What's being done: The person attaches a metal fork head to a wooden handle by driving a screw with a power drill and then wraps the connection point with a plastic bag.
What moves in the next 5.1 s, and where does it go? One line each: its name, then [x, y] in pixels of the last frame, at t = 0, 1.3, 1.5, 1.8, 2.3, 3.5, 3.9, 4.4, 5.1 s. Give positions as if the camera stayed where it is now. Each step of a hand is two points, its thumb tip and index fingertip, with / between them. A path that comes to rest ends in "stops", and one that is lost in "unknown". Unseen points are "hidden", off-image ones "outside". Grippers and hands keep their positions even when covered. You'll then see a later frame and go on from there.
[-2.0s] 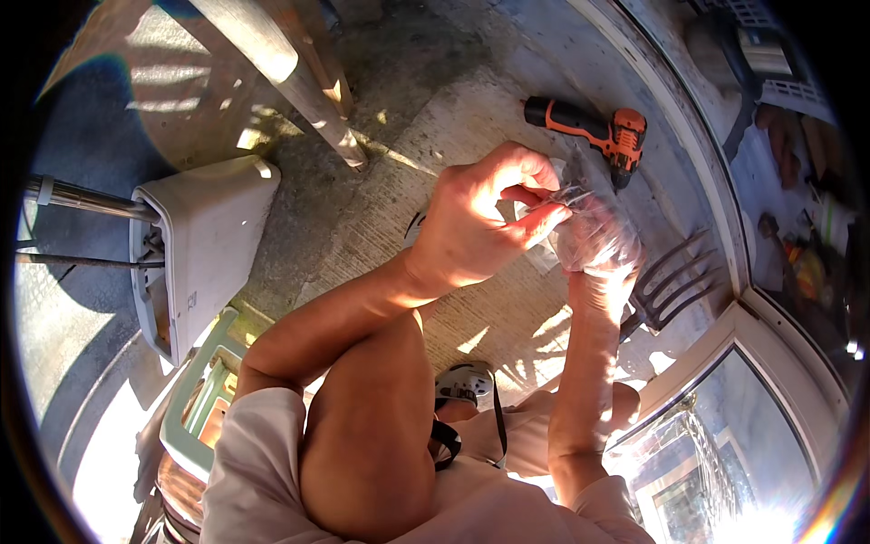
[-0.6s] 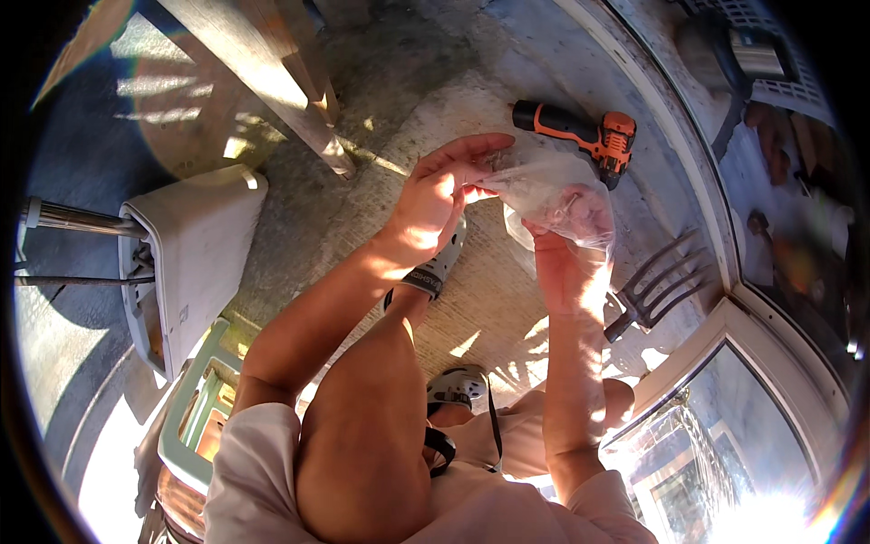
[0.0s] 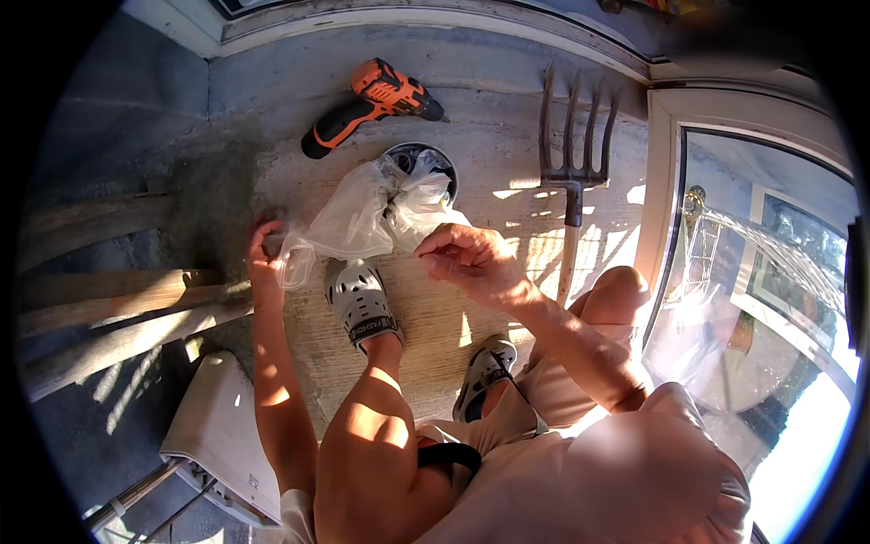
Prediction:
four-tined garden fork with wooden handle: [574, 207] [553, 202] [556, 201] [541, 193] [528, 193] [537, 198] [540, 204] [537, 196] [544, 196]
small clear plastic bag of screws: [290, 256] hidden hidden [314, 199] stops
small metal screw: hidden [533, 243] [538, 241] [547, 237] [564, 231] hidden hidden [575, 225] [568, 210]
left hand: [290, 244]/[281, 225] [540, 248]/[527, 223] [574, 242]/[567, 226] [568, 230]/[560, 210] [549, 231]/[547, 214] [556, 221]/[559, 217] [560, 220]/[559, 217] [556, 216]/[560, 218] [563, 213]/[573, 215]
right hand: [429, 264]/[422, 258] [553, 247]/[556, 244] [558, 245]/[566, 239] [541, 242]/[551, 231] [575, 245]/[570, 236] [559, 222]/[558, 220] [569, 219]/[565, 219] [566, 220]/[568, 220] [571, 217]/[577, 216]

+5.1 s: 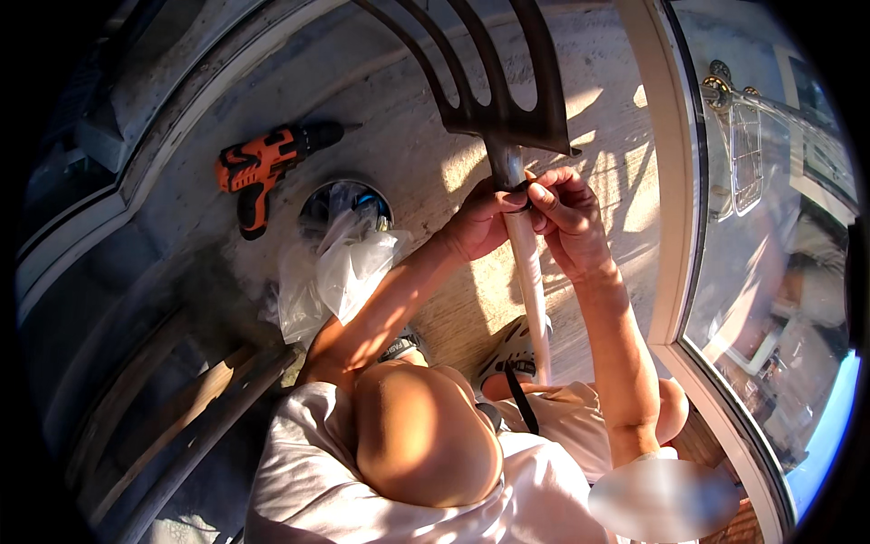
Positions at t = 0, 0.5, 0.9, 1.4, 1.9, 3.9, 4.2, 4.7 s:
four-tined garden fork with wooden handle: [506, 163] [502, 165] [509, 166] [518, 165] [522, 158] [475, 156] [481, 160] [490, 163]
orange and black cordless drill: [264, 165] [264, 165] [264, 165] [264, 165] [264, 165] [665, 308] [610, 258] [583, 193]
small metal screw: [530, 182] [525, 183] hidden hidden hidden [497, 196] [505, 197] hidden
left hand: [521, 192]/[541, 182] [509, 192]/[538, 184] [515, 191]/[540, 189] [534, 196]/[546, 185] [526, 195]/[532, 182] [495, 190]/[500, 171] [499, 195]/[507, 176] [512, 199]/[516, 181]
right hand: [537, 190]/[545, 185] [531, 195]/[541, 191] [530, 196]/[544, 191] [541, 194]/[557, 197] [269, 200]/[272, 191] [620, 324]/[635, 282] [569, 268]/[581, 259] [522, 220]/[547, 200]

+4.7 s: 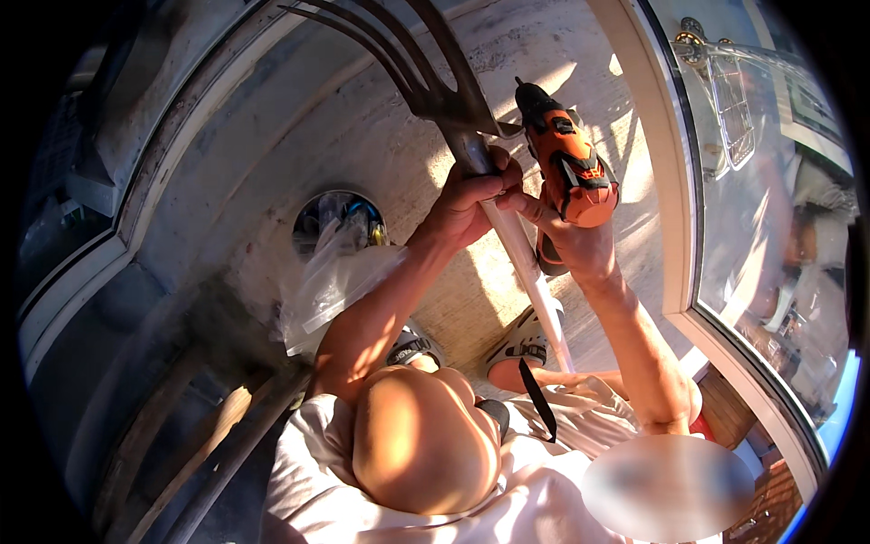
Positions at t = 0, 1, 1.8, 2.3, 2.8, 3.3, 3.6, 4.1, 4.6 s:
four-tined garden fork with wooden handle: [470, 152] [474, 165] [478, 161] [475, 160] [479, 157] [487, 154] stops
orange and black cordless drill: [567, 166] [549, 162] [548, 157] [548, 158] [554, 160] [557, 160] [554, 159] [563, 159] [664, 237]
left hand: [497, 185]/[500, 166] [501, 206]/[506, 184] [504, 200]/[523, 169] [495, 197]/[510, 177] [497, 200]/[511, 180] [501, 198]/[512, 182] [501, 191]/[515, 175] [508, 190]/[527, 171] [509, 185]/[515, 177]
right hand: [510, 204]/[534, 180] [511, 208]/[520, 176] [504, 201]/[524, 174] [507, 193]/[518, 175] [508, 192]/[518, 174] [511, 187]/[521, 166] [509, 182]/[517, 161] [516, 182]/[534, 139] [627, 282]/[636, 243]

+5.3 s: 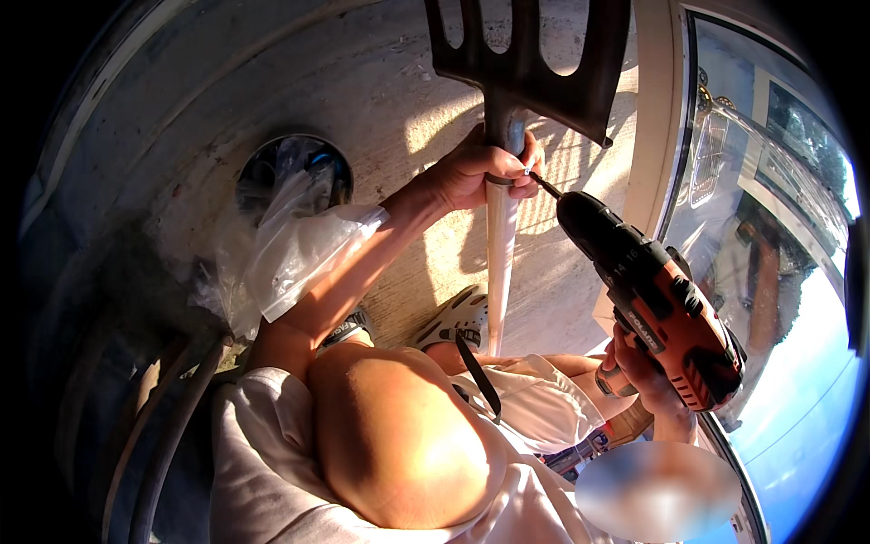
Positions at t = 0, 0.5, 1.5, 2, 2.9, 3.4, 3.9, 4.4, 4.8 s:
four-tined garden fork with wooden handle: [504, 132] [506, 132] [511, 143] [512, 143] [511, 146] [514, 144] [511, 127] [502, 108] [477, 105]
orange and black cordless drill: [657, 307] [655, 307] [667, 301] [666, 308] [664, 302] [706, 297] [530, 159] [516, 143] [522, 157]
left hand: [516, 175]/[521, 170] [514, 178]/[521, 171] [476, 95]/[527, 159] [476, 91]/[528, 157] [472, 92]/[529, 159] [475, 95]/[527, 161] [506, 97]/[525, 127] [484, 91]/[513, 102] [491, 108]/[492, 105]
right hand: [613, 353]/[628, 314] [620, 353]/[642, 297] [683, 344]/[638, 309] [646, 353]/[622, 321] [646, 328]/[635, 312] [662, 330]/[677, 289] [537, 180]/[565, 151] [518, 183]/[540, 154] [470, 231]/[488, 209]

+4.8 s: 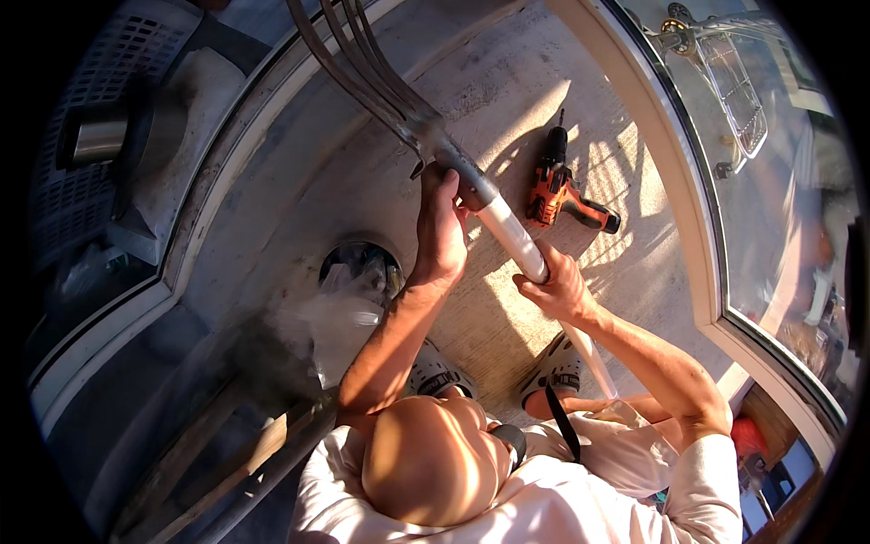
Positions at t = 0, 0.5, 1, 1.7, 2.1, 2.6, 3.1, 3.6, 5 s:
four-tined garden fork with wooden handle: [462, 173] [474, 194] [486, 216] [488, 217] [502, 213] [507, 209] [524, 174] [522, 163] [498, 181]
left hand: [455, 175]/[463, 170] [461, 184]/[460, 187] [470, 200]/[469, 200] [480, 199]/[476, 209] [493, 193]/[486, 206] [499, 192]/[492, 196] [494, 346]/[495, 321] [354, 370]/[345, 366] [479, 245]/[475, 239]
right hand: [513, 280]/[529, 255] [523, 299]/[522, 280] [525, 307]/[527, 288] [523, 309]/[527, 291] [526, 306]/[532, 293] [532, 302]/[538, 296] [541, 289]/[546, 280] [548, 278]/[555, 269] [533, 287]/[543, 276]

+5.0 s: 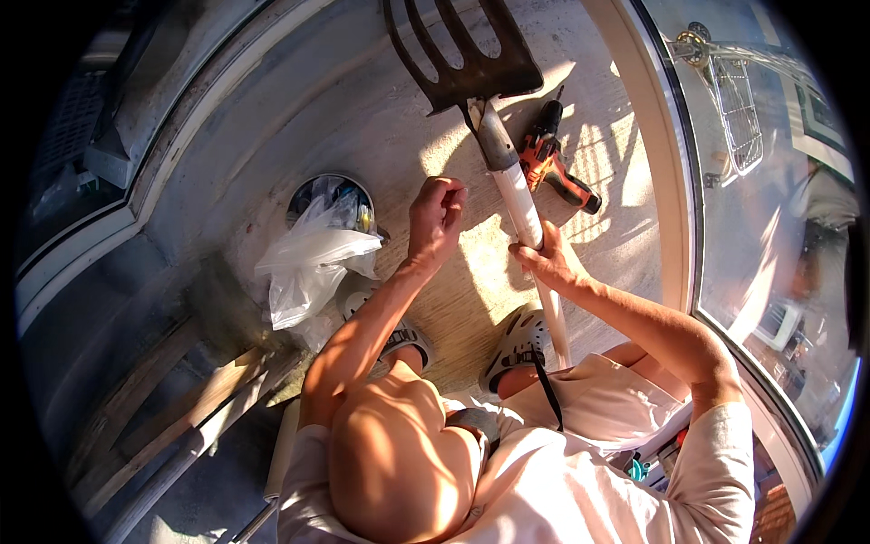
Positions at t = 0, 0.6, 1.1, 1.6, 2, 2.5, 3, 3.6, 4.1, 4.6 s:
four-tined garden fork with wooden handle: [493, 140] [463, 153] [482, 142] [462, 152] [463, 148] [468, 149] [467, 149] [465, 148] [471, 135] [475, 136]
left hand: [463, 199]/[461, 193] [473, 160]/[474, 152] [482, 160]/[484, 153] [470, 160]/[472, 152] [465, 161]/[470, 148] [470, 160]/[471, 154] [469, 156]/[468, 154] [468, 159]/[466, 154] [482, 162]/[484, 157] [488, 165]/[490, 156]
right hand: [513, 249]/[523, 242] [495, 260]/[511, 235] [498, 211]/[514, 171] [480, 225]/[497, 180] [483, 223]/[501, 177] [485, 218]/[500, 175] [484, 210]/[491, 165] [480, 214]/[490, 165] [487, 165]/[483, 156] [497, 171]/[493, 154]

